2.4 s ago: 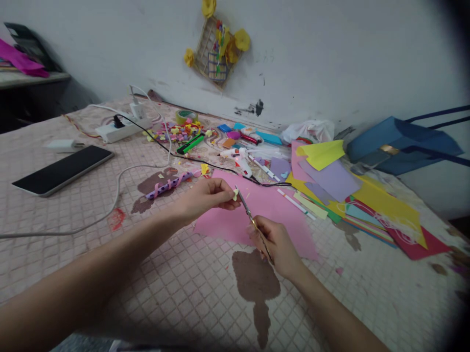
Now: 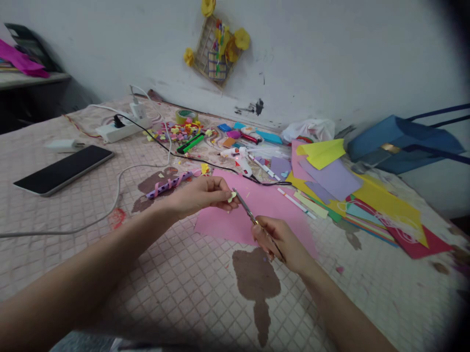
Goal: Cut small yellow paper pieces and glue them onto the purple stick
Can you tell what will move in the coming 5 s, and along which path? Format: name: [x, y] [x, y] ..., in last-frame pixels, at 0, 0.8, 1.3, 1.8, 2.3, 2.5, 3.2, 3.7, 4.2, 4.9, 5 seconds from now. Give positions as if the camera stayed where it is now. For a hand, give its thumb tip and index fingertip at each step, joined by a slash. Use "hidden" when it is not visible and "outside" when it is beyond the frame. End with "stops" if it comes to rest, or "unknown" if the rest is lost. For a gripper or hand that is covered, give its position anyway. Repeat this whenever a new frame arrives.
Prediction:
metal scissors with gold handles: [256, 221] [256, 222] [255, 220] [260, 209] [262, 209] [264, 208] [265, 209] [262, 211] [261, 212] [262, 216] [262, 216]
small pale yellow paper piece: hidden [232, 197] [232, 197] [214, 195] hidden hidden hidden hidden hidden hidden hidden
small pale yellow paper rectangle: hidden hidden hidden [220, 202] [222, 198] [231, 200] [248, 219] [248, 223] stops
right hand: [250, 227]/[261, 243] [250, 228]/[261, 243] [250, 225]/[258, 241] [256, 215]/[258, 229] [256, 213]/[257, 226] [256, 213]/[256, 221] [251, 221]/[252, 224] [251, 223]/[253, 225] [262, 219]/[267, 216] [250, 220]/[247, 210] [251, 219]/[249, 212]

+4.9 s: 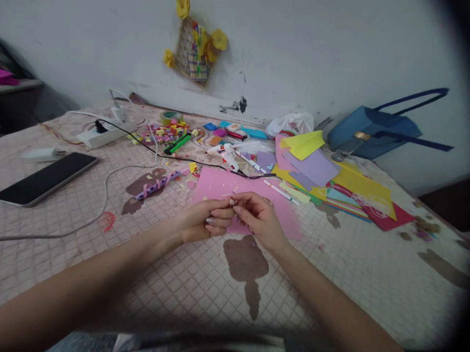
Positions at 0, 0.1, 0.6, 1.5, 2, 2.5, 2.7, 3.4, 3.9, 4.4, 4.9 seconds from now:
left hand: [232, 201]/[232, 206] [233, 203]/[230, 209] [234, 206]/[227, 214] [231, 195]/[232, 204] [235, 198]/[242, 202] [239, 205]/[251, 199] [236, 202]/[250, 193] [238, 203]/[247, 202] [235, 201]/[235, 208] [236, 209]/[228, 210] [234, 207]/[232, 208]
right hand: [235, 209]/[233, 201] [236, 208]/[234, 203] [235, 208]/[236, 208] [243, 200]/[240, 202] [243, 202]/[244, 212] [253, 202]/[254, 213] [248, 206]/[250, 218] [247, 198]/[251, 208] [252, 195]/[252, 197] [257, 217]/[257, 207] [255, 218]/[258, 205]

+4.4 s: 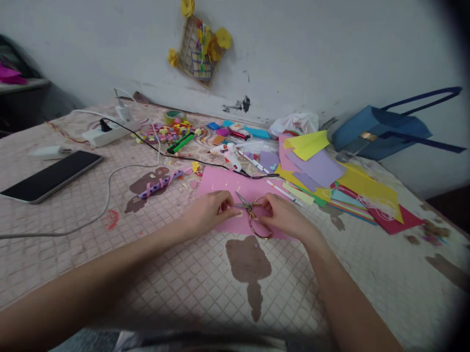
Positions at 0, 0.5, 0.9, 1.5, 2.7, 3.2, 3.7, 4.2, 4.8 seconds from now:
metal scissors with gold handles: [249, 208] [249, 208] [259, 201] [268, 188] [255, 190] stops
small pale yellow paper rectangle: [239, 214] [238, 204] [237, 212] [224, 204] [234, 206] stops
left hand: [238, 209]/[231, 210] [236, 207]/[234, 208] [240, 215]/[234, 215] [226, 206]/[222, 207] [238, 209]/[232, 210] [239, 211]/[233, 212] [237, 207]/[231, 210] stops
right hand: [259, 217]/[259, 207] [257, 218]/[261, 205] [260, 205]/[266, 209] [251, 199]/[253, 201] [237, 204]/[244, 201] [238, 206]/[244, 202] [239, 205]/[243, 204] stops

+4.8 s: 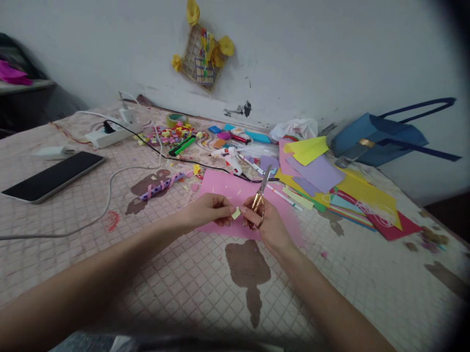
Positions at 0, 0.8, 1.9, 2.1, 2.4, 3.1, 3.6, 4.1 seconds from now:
metal scissors with gold handles: [259, 195] [241, 210] stops
small pale yellow paper rectangle: [236, 213] [226, 186] stops
left hand: [239, 209]/[232, 216] [227, 188]/[223, 191] [229, 190]/[223, 193] [229, 190]/[223, 193] [229, 190]/[223, 193] [229, 191]/[223, 193] [228, 189]/[224, 192] [227, 187]/[223, 189]
right hand: [241, 207]/[246, 206] [234, 217]/[241, 229] stops

